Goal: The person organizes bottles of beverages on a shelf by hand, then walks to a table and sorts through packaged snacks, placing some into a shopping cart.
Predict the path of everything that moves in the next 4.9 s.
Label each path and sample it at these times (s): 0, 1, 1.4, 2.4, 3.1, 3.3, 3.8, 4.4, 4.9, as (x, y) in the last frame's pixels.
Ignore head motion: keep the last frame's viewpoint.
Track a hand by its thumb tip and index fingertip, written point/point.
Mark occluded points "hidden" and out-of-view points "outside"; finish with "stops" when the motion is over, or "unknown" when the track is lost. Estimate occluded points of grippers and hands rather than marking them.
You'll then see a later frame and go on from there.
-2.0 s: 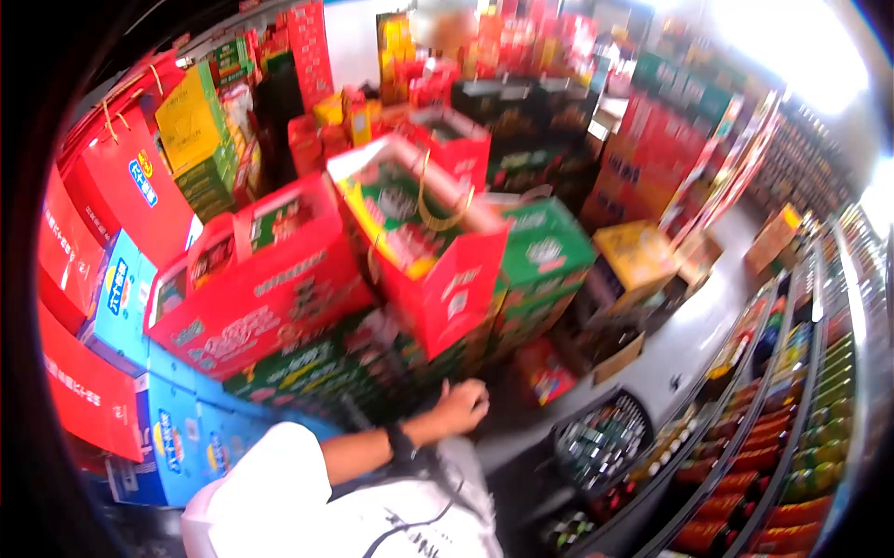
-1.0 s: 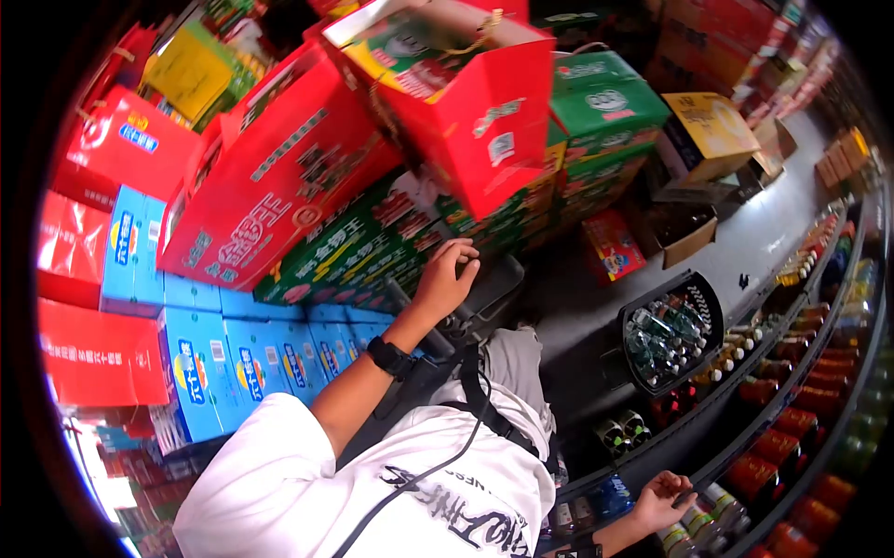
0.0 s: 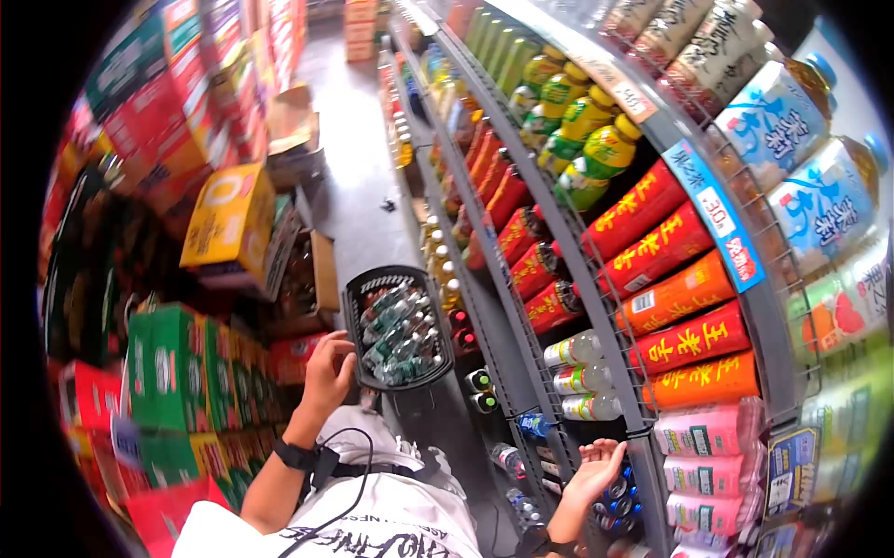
left hand: (352, 358)/(349, 349) (522, 346)/(550, 327) (670, 454)/(724, 430) outside (738, 557)/(756, 549) outside/(749, 547) outside outside outside
right hand: (626, 445)/(609, 442) (706, 515)/(738, 529) (737, 480)/(758, 499) outside outside outside outside outside outside

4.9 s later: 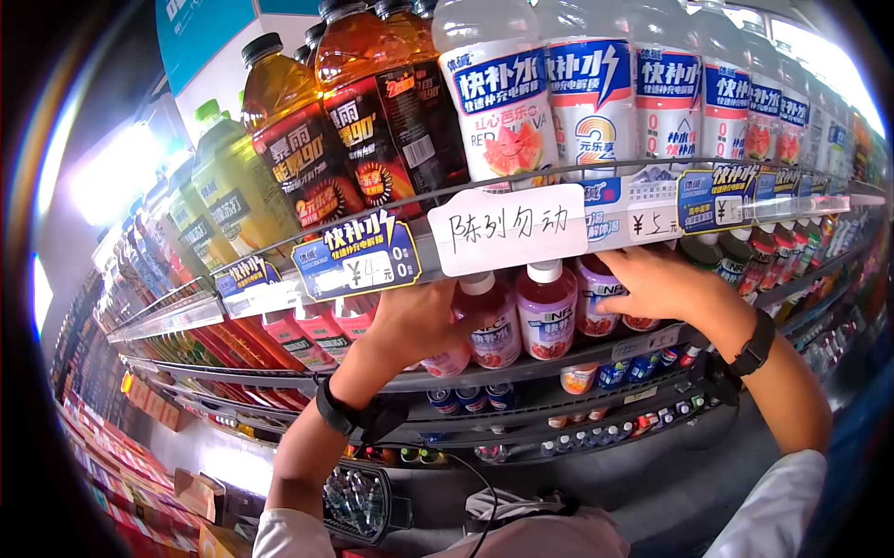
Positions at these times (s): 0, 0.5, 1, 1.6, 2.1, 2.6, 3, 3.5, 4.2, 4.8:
left hand: (484, 317)/(476, 251) (496, 322)/(486, 246) (535, 251)/(550, 224) (529, 253)/(530, 211) (520, 257)/(520, 213) (522, 254)/(520, 207) (509, 253)/(502, 209) (515, 243)/(513, 208) (504, 249)/(497, 210) unknown
right hand: (604, 299)/(588, 233) (597, 272)/(588, 238) (598, 234)/(589, 212) unknown

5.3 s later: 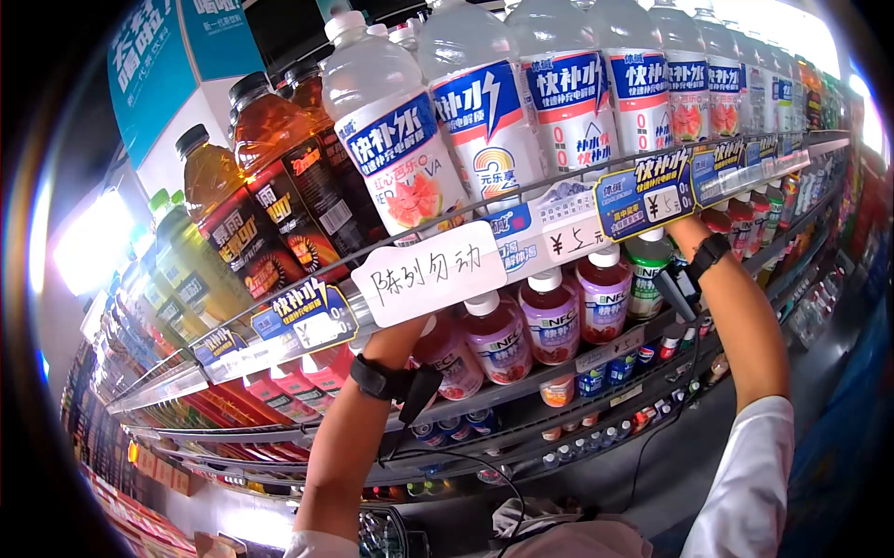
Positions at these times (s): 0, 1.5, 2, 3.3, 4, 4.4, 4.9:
right hand: (626, 192)/(633, 172) (675, 223)/(678, 200) (671, 220)/(671, 191) (637, 241)/(637, 212) (677, 222)/(678, 207) (678, 225)/(682, 215) (689, 238)/(689, 215)

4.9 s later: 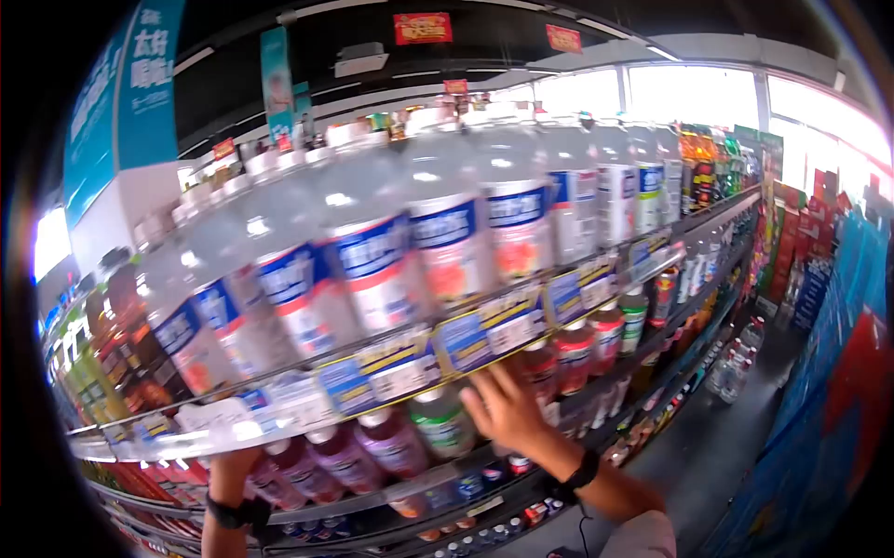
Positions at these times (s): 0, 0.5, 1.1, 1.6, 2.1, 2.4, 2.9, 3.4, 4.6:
large clear drink bottle with blue, white and red label: (573, 198) (573, 198) (573, 198) (573, 198) (573, 198) (573, 198) (567, 194) (578, 189) (602, 198)
left hand: (260, 424)/(244, 402) (260, 464)/(227, 448) (361, 490)/(311, 479) (404, 522)/(337, 515) (464, 413)/(452, 389) (586, 146)/(575, 98) (579, 123)/(545, 115) (574, 108)/(557, 112) (637, 112)/(597, 110)
right hand: (468, 393)/(472, 370) (627, 349)/(631, 323) (667, 436)/(684, 417) (640, 401)/(656, 381) (650, 163)/(650, 143) (606, 117)/(603, 115) (605, 116)/(598, 113) (605, 115)/(602, 115) (620, 116)/(628, 120)

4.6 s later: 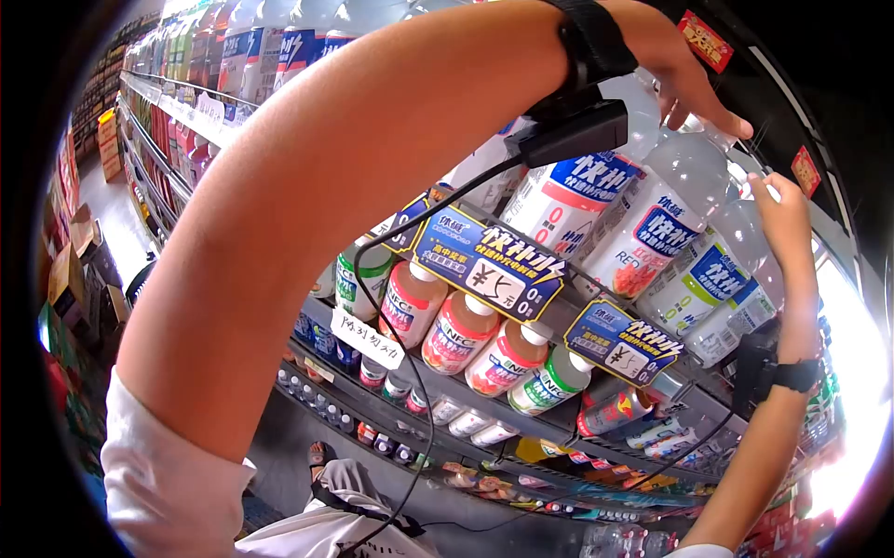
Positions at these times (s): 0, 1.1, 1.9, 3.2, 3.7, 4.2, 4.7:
left hand: (747, 136)/(713, 123) (740, 148)/(687, 124) (729, 168)/(682, 126) (728, 157)/(653, 114) (749, 118)/(661, 116) (727, 50)/(674, 80) (691, 1)/(662, 43)
right hand: (750, 177)/(759, 199) (790, 235)/(791, 232) (783, 223)/(795, 259) (793, 249)/(782, 237) stops

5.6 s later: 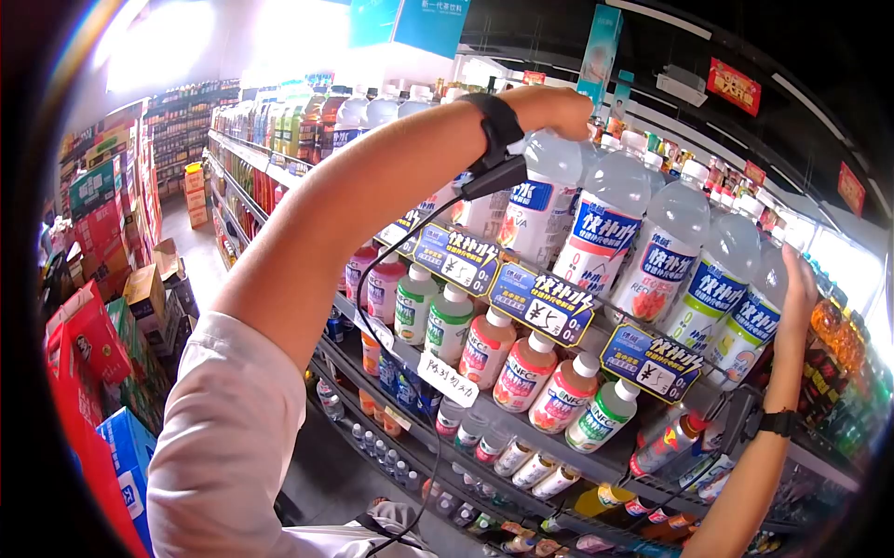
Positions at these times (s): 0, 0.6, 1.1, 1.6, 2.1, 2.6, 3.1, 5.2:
left hand: (593, 144)/(563, 135) (609, 140)/(569, 125) (550, 125)/(508, 121) (551, 110)/(518, 105) (545, 74)/(503, 94) (489, 100)/(475, 99) (485, 74)/(461, 88) unknown

